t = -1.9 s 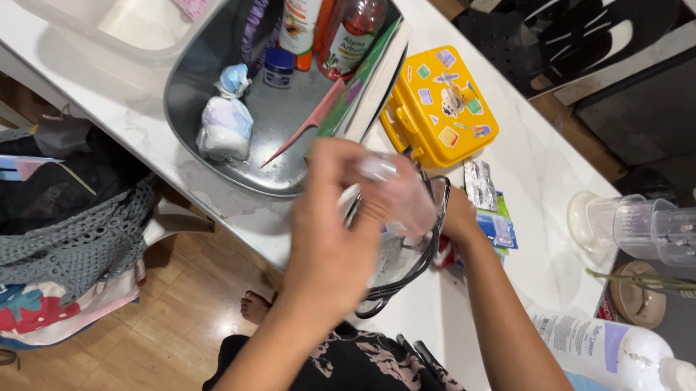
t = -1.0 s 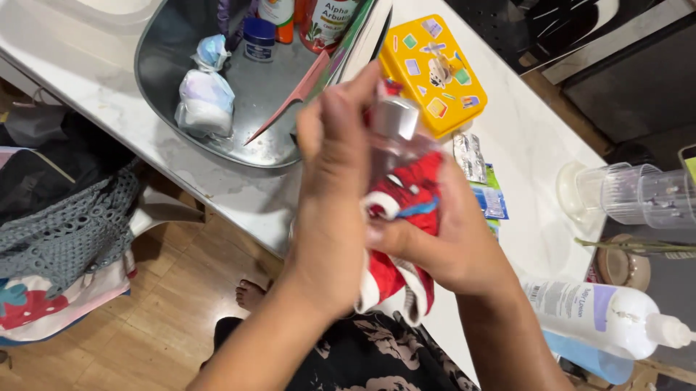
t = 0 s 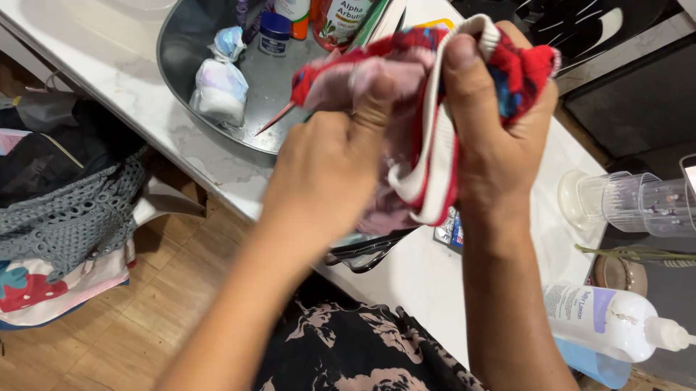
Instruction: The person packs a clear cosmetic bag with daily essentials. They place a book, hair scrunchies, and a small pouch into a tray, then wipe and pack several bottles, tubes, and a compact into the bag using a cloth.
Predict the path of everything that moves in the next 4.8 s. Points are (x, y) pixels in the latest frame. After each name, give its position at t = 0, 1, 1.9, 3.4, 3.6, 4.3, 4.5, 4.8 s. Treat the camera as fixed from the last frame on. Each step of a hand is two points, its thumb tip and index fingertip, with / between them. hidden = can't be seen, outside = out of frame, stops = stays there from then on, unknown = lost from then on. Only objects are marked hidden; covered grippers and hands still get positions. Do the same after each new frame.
small pink spray bottle with silver cap: (413, 109) (391, 94) (305, 78) (341, 43) (340, 34) (325, 43) stops
red and pink patterned cloth: (419, 114) (412, 145) (580, 75) (466, 150) (468, 148) (468, 158) (451, 194) (459, 211)
small white powder bottle: hidden hidden hidden (403, 192) (403, 192) (400, 163) (399, 150) (396, 126)
clear cosmetic bag with black zipper: (368, 248) (368, 248) (368, 248) (368, 248) (368, 248) (378, 199) (366, 194) (371, 199)
left hand: (414, 91)/(387, 138) (401, 32)/(383, 29) (287, 24)/(301, 39) (336, 36)/(334, 53) (333, 28)/(336, 42) (391, 177)/(397, 171) (407, 189)/(408, 180) (369, 89)/(386, 66)
right hand: (465, 55)/(453, 59) (446, 48)/(393, 65) (662, 41)/(660, 29) (436, 153)/(440, 162) (439, 153)/(443, 162) (442, 152)/(436, 167) (444, 155)/(436, 159) (435, 173)/(430, 163)

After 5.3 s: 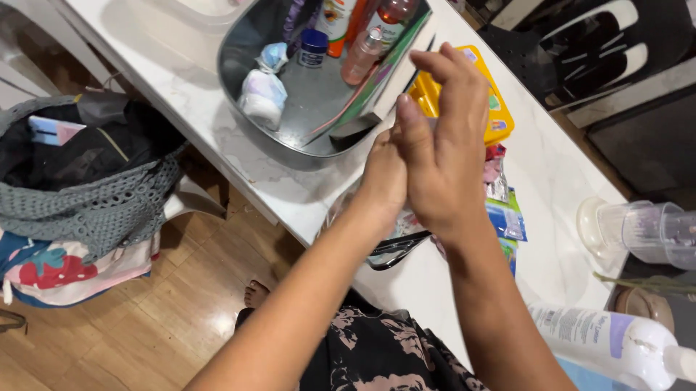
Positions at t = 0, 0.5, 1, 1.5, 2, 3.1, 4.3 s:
small white powder bottle: (426, 128) (368, 134) (336, 48) (335, 41) (341, 39) stops
translucent white spray bottle: hidden hidden hidden hidden hidden (443, 183) (384, 48)
pink tail comb: (346, 109) (345, 99) (344, 89) (348, 86) (352, 90) (353, 90) (327, 86)
left hand: (397, 92)/(437, 118) (346, 40)/(372, 72) (322, 106)/(316, 97) (327, 111)/(316, 108) (330, 111)/(323, 110) (337, 112)/(326, 113) (321, 93)/(300, 46)
right hand: (422, 122)/(438, 81) (405, 135)/(392, 88) (345, 52)/(336, 24) (346, 48)/(349, 18) (425, 97)/(435, 99) (460, 177)/(453, 156) (401, 32)/(401, 4)

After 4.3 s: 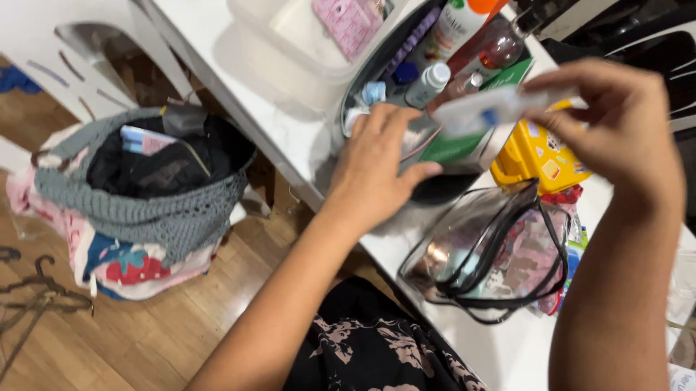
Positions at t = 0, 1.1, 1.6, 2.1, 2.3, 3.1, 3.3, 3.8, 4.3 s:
small white powder bottle: (427, 85) (423, 58) (427, 76) (417, 88) stops
translucent white spray bottle: (487, 111) (473, 42) (451, 56) (449, 64) stops
small clear oval container: hidden hidden hidden hidden hidden outside (423, 64) (411, 116) (438, 134)
left hand: (432, 165)/(416, 119) (406, 72)/(418, 62) (415, 93)/(432, 70) unknown
right hand: (525, 112)/(528, 85) (482, 32)/(482, 1) (448, 52)/(457, 16) (466, 13)/outside (429, 16)/outside outside/(431, 3) (558, 5)/(524, 23) (615, 167)/(607, 159) (501, 251)/(509, 244)

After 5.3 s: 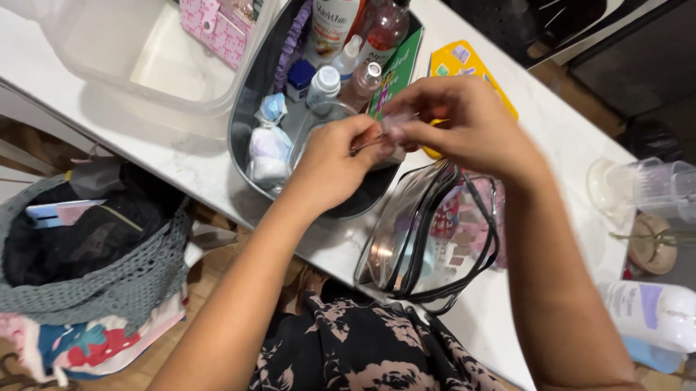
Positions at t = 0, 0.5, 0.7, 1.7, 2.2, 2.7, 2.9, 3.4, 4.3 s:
red and pink patterned cloth: (478, 217) (478, 217) (478, 217) (478, 217) (478, 217) (478, 217) (478, 217) (499, 192) (469, 137)
holographic lip gloss tube: (386, 133) (358, 121) (363, 130) hidden hidden (330, 178) stops
lip tint tube with white cap: hidden hidden hidden hidden (470, 186) (469, 152) (455, 155) (423, 152) (434, 110)
clear cosmetic bag with black zipper: (426, 237) (426, 237) (426, 237) (423, 239) (435, 256) stops
left hand: (389, 145)/(371, 142) (361, 140)/(347, 136) (363, 143)/(351, 134) (326, 184)/(326, 169) (347, 159)/(334, 149) (474, 164)/(467, 163) (443, 181)/(441, 176) (413, 158)/(426, 176) (420, 101)/(444, 107)
right hand: (395, 134)/(387, 112) (365, 122)/(361, 107) (370, 138)/(359, 101) (443, 207)/(450, 185) (483, 198)/(488, 183) (511, 133)/(504, 123) (509, 124)/(498, 121) (493, 209)/(498, 212) (447, 122)/(462, 72)

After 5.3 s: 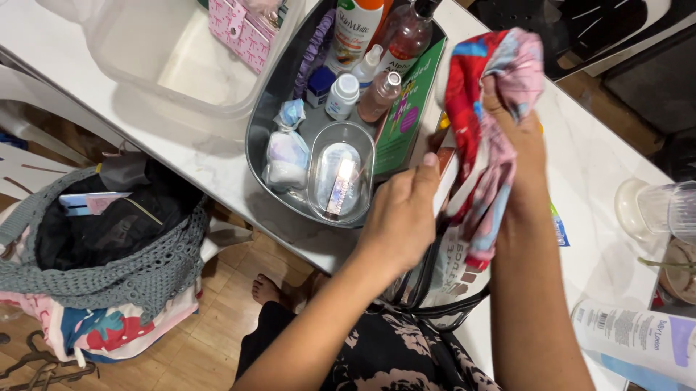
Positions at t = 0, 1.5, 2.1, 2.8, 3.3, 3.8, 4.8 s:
red and pink patterned cloth: (492, 125) (528, 126) (492, 152) (485, 154) (560, 201) (503, 224) (498, 223)
lip tint tube with white cap: (446, 168) (476, 140) (462, 166) (443, 160) (339, 154) (343, 148) (331, 163)
left hand: (426, 154)/(434, 195) (444, 121)/(463, 188) (451, 134)/(452, 197) (429, 139)/(429, 198) (352, 158)/(332, 159) (335, 177)/(335, 163) (435, 158)/(441, 137)
right hand: (490, 87)/(481, 79) (491, 151)/(507, 101) (507, 111)/(480, 96) (500, 97)/(477, 92) (599, 164)/(608, 164) (479, 194)/(482, 201) (478, 202)/(481, 204)

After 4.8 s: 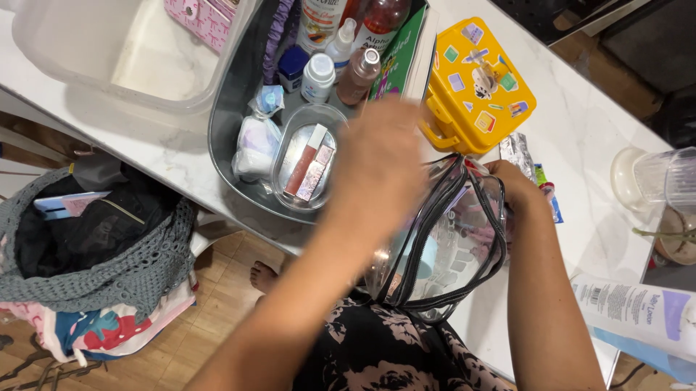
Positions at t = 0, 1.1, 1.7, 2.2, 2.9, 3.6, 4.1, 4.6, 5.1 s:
red and pink patterned cloth: (492, 206) (492, 220) (496, 225) (545, 181) (469, 133) (473, 147) (570, 168) (498, 211) (496, 211)
coral lipstick tube: hidden hidden hidden (488, 161) (461, 179) (396, 122) hidden hidden hidden
clear cosmetic bag with black zipper: (437, 241) (421, 235) (425, 237) (428, 266) stops
left hand: (414, 153)/(420, 129) (441, 193)/(436, 176) (453, 196)/(450, 187) (463, 171)/(455, 141) (463, 196)/(463, 161) (355, 88)/(360, 81) (309, 126)/(310, 121) (307, 143)/(315, 131) (341, 137)/(347, 125)
right hand: (470, 185)/(475, 187) (463, 179)/(476, 186) (463, 181)/(477, 186) (587, 136)/(573, 152) (489, 85)/(497, 77) (562, 59)/(545, 58) (584, 126)/(573, 133) (474, 181)/(477, 185) (470, 188)/(483, 179)

